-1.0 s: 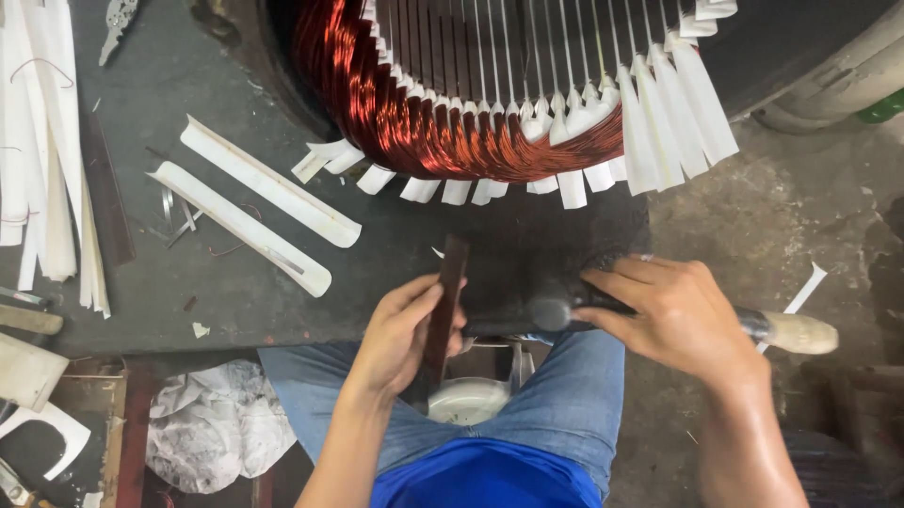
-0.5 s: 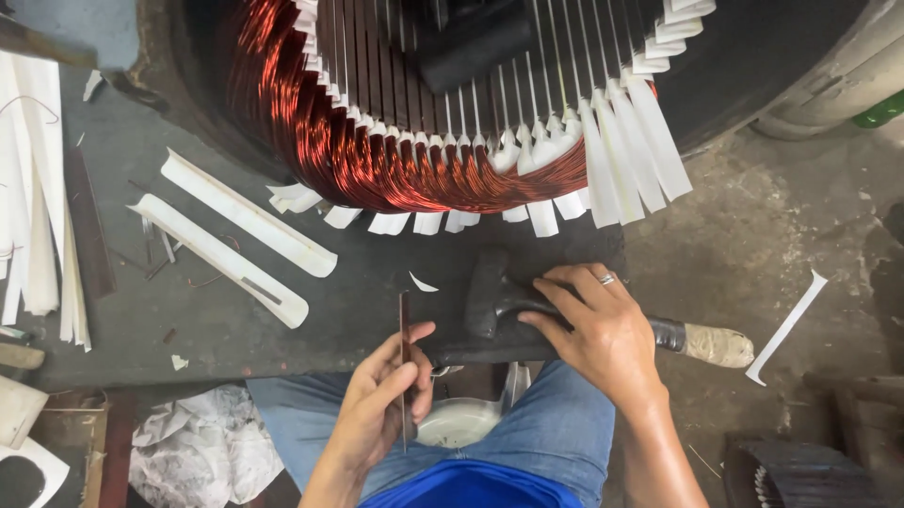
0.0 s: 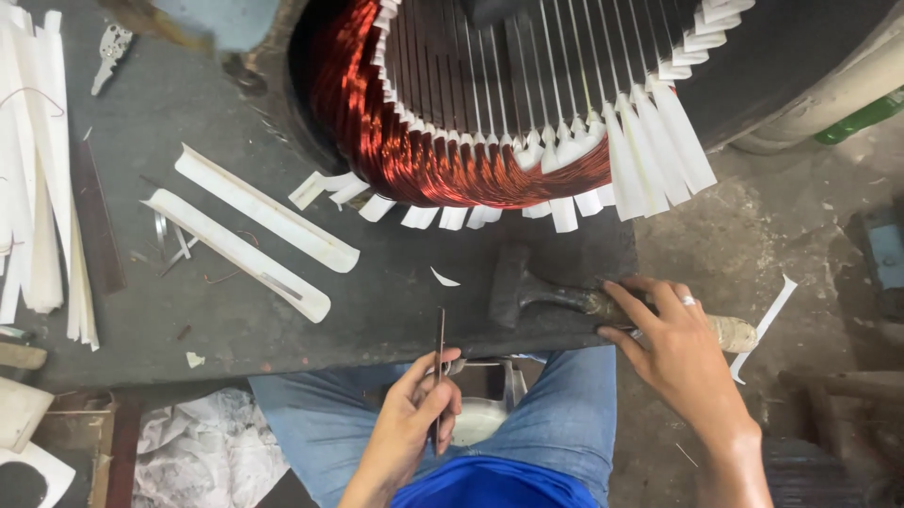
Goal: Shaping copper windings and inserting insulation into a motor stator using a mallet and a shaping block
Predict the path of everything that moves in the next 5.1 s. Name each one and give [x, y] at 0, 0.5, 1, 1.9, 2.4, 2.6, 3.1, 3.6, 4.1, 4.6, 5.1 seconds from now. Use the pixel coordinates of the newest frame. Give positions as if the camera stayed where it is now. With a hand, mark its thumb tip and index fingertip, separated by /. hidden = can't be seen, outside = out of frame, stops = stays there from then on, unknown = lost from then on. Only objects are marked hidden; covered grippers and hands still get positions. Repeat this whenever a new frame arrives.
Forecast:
black rubber mallet: [590, 305] [565, 335] [606, 365] [602, 323] [603, 328] [621, 345] [628, 349] [666, 362] [610, 214] [548, 159] [560, 115]
flat dark brown shaping block: [438, 374] [479, 229] [464, 199] [472, 197] [486, 216] [495, 223] [503, 204] [494, 242] [472, 166] [493, 138] [490, 121]
left hand: [452, 384]/[459, 352] [503, 257]/[496, 252] [463, 205]/[475, 213] [463, 186]/[484, 184] [477, 200]/[498, 199] [489, 211]/[504, 214] [493, 192]/[516, 194] [500, 255]/[516, 249] [490, 224]/[525, 227] [490, 157]/[524, 158] [490, 159]/[513, 163]
right hand: [604, 333]/[609, 284] [563, 376]/[581, 335] [582, 368]/[585, 387] [571, 359]/[563, 330] [569, 359]/[557, 319] [588, 371]/[582, 339] [598, 378]/[590, 331] [652, 374]/[654, 387] [585, 247]/[605, 155] [533, 182]/[530, 126] [553, 136]/[568, 60]

